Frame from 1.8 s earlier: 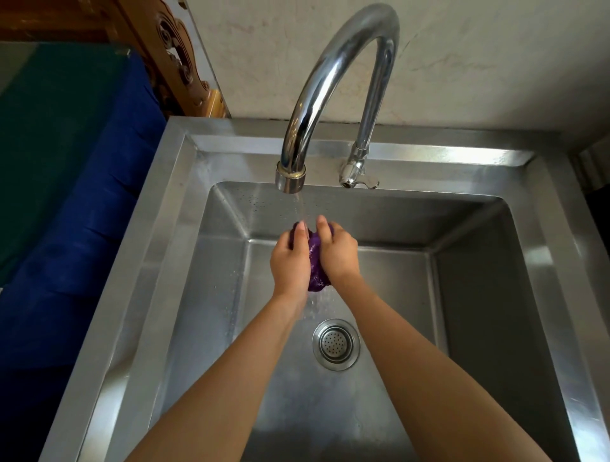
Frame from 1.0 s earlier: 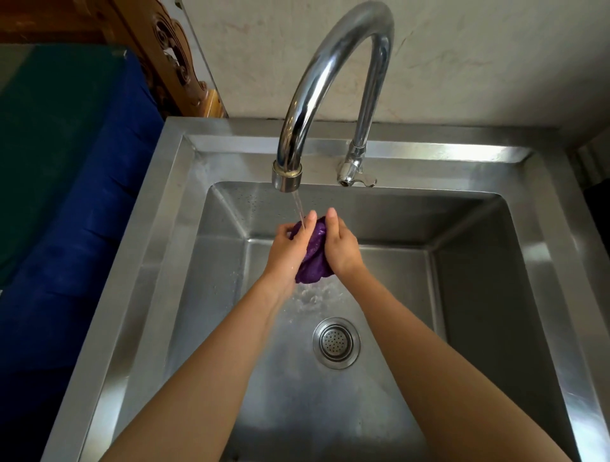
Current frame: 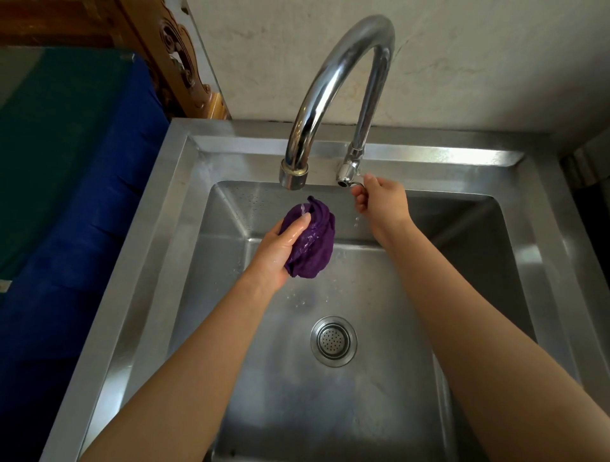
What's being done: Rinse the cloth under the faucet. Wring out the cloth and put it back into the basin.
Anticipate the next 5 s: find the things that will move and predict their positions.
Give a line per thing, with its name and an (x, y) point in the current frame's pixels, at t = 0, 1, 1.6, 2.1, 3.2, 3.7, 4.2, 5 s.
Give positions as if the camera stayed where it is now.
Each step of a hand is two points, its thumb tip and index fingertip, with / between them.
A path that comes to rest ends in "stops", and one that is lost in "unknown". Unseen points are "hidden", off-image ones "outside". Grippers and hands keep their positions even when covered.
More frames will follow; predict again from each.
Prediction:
purple cloth: (311, 239) (323, 271) (322, 261) (325, 283) (313, 287) (327, 267) (324, 273) (318, 293)
left hand: (310, 216)/(313, 213) (311, 242)/(310, 228) (315, 287)/(317, 279) (328, 315)/(328, 290) (321, 268)/(323, 276) (302, 243)/(316, 261) (301, 251)/(315, 266) (303, 258)/(308, 276)
right hand: (369, 177)/(354, 186) (336, 241)/(331, 234) (329, 280)/(327, 220) (334, 279)/(331, 269) (324, 289)/(323, 269) (310, 261)/(313, 247) (334, 240)/(327, 262) (313, 271)/(303, 267)

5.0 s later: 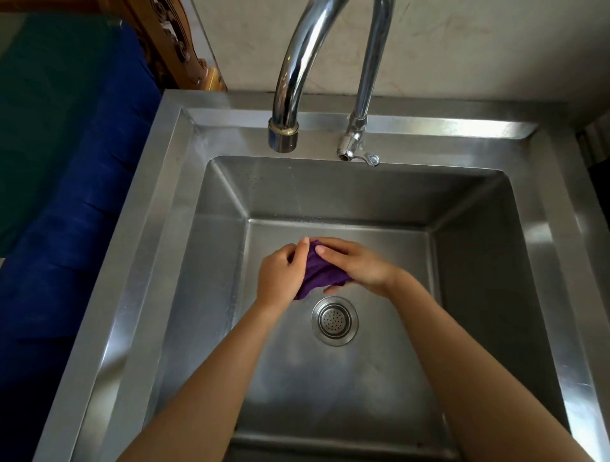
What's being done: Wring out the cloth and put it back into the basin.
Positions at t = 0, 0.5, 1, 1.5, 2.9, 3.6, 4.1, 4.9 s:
purple cloth: (318, 271) (313, 286) (310, 287) (307, 267) (321, 263) (319, 249) (304, 277) hidden
left hand: (303, 236)/(308, 255) (295, 227)/(312, 258) (293, 247)/(308, 259) (293, 247)/(301, 245) (323, 266)/(313, 256) (312, 238)/(297, 239) (250, 227)/(257, 206) unknown
right hand: (314, 249)/(303, 245) (312, 237)/(305, 270) (309, 232)/(315, 262) (311, 289)/(310, 241) (335, 254)/(332, 240) (337, 220)/(349, 227) (320, 243)/(318, 228) unknown

